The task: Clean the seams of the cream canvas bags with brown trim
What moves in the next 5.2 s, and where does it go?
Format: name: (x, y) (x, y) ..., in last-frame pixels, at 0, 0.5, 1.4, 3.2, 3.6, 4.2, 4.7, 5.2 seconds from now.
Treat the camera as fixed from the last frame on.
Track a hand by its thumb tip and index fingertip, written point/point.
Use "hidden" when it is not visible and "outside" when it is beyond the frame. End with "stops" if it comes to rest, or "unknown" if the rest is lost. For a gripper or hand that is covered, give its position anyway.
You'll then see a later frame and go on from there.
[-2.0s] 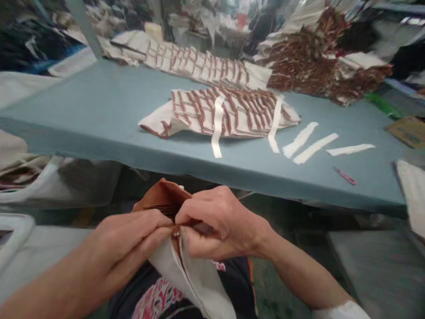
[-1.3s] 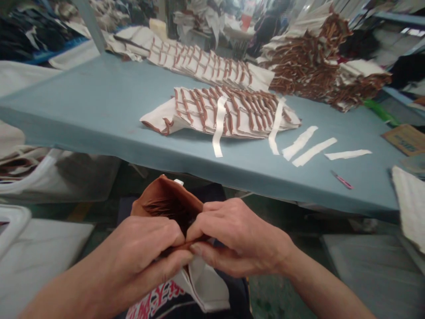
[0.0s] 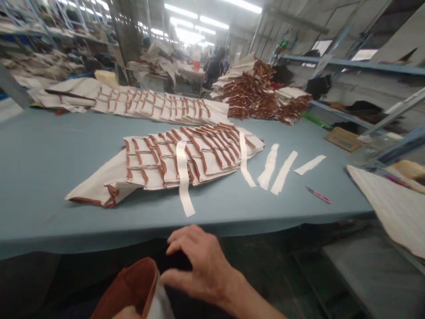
cream canvas bag with brown trim: hidden hidden (189, 253) (144, 251) (143, 252) outside outside outside
white fabric strip: (183, 179) (183, 179) (185, 174) (184, 113) (168, 80) (113, 262) outside outside
right hand: (151, 291)/(166, 262) (188, 216)/(187, 212) (193, 209)/(192, 215) (195, 87)/(192, 97) (172, 68)/(164, 80) (132, 241)/(160, 251) (174, 318)/outside outside

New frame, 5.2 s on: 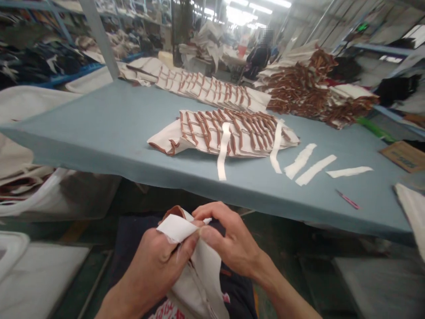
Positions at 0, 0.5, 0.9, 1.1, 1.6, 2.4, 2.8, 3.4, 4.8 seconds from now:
cream canvas bag with brown trim: (196, 275) (193, 282) (169, 284) (169, 287) (170, 281) (168, 279) (165, 274) (170, 275) (173, 308)
white fabric strip: (178, 228) (176, 216) (172, 251) (168, 252) (175, 266) (167, 255) (168, 252) (174, 254) (177, 281)
left hand: (192, 234)/(206, 232) (177, 231)/(178, 250) (133, 243)/(141, 277) (149, 270)/(145, 284) (154, 259)/(160, 277) (159, 249)/(164, 273) (158, 251)/(168, 260) (165, 255)/(173, 258) (152, 270)/(168, 279)
right hand: (201, 224)/(197, 223) (175, 206)/(176, 215) (172, 236)/(176, 246) (167, 244)/(169, 253) (175, 260)/(180, 267) (169, 246)/(171, 253) (168, 246)/(171, 250) (174, 249)/(180, 257) (169, 286)/(146, 255)

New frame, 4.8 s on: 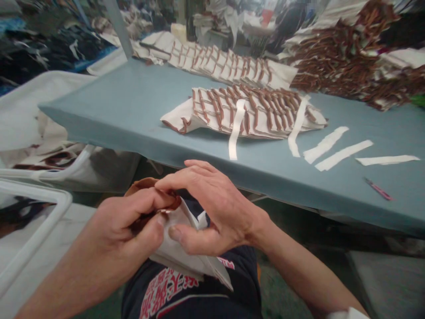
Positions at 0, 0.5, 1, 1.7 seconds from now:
cream canvas bag with brown trim: (179, 244) (184, 235) (184, 221) (182, 227)
white fabric strip: (183, 223) (188, 230) (189, 228) (183, 234)
left hand: (162, 215)/(176, 225) (161, 215)/(176, 214) (163, 209)/(174, 204) (168, 209)/(161, 219)
right hand: (176, 225)/(156, 200) (181, 222)/(197, 218) (195, 212)/(195, 218) (189, 208)/(182, 217)

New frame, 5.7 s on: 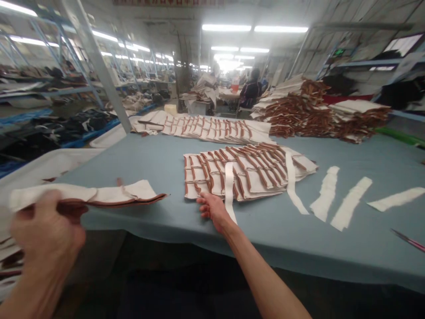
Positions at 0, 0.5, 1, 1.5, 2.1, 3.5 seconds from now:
cream canvas bag with brown trim: hidden (98, 289) outside outside outside outside
right hand: (203, 188)/(199, 196) (167, 301)/(172, 283) outside outside outside outside

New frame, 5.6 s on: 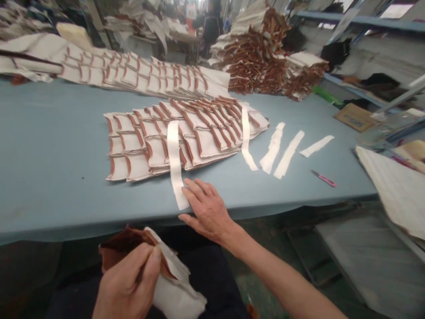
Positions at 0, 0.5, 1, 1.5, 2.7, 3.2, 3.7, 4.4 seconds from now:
cream canvas bag with brown trim: hidden (163, 263) (161, 263) (161, 266) (127, 244) (130, 236) (157, 254) outside
white fabric strip: (175, 165) (175, 165) (175, 165) (177, 163) (178, 145) (182, 100) (130, 48) (168, 277)
right hand: (180, 219)/(181, 193) (182, 212)/(180, 201) (185, 205)/(184, 212) (187, 200)/(186, 208) (182, 100)/(183, 110) (178, 35)/(176, 51) outside (210, 271)/(217, 266)

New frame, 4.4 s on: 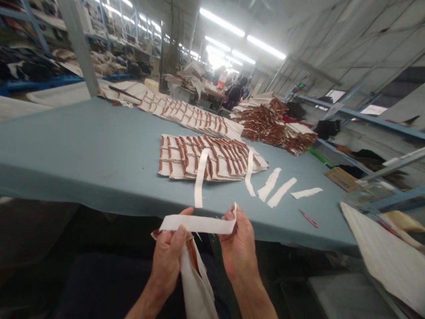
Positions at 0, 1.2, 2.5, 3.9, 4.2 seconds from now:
cream canvas bag with brown trim: (193, 279) hidden (129, 313) outside outside
white fabric strip: (199, 224) (175, 248) (136, 308) outside outside
right hand: (231, 204)/(229, 217) (175, 238)/(174, 250) (137, 307)/(142, 318) outside (165, 293)/(155, 292)

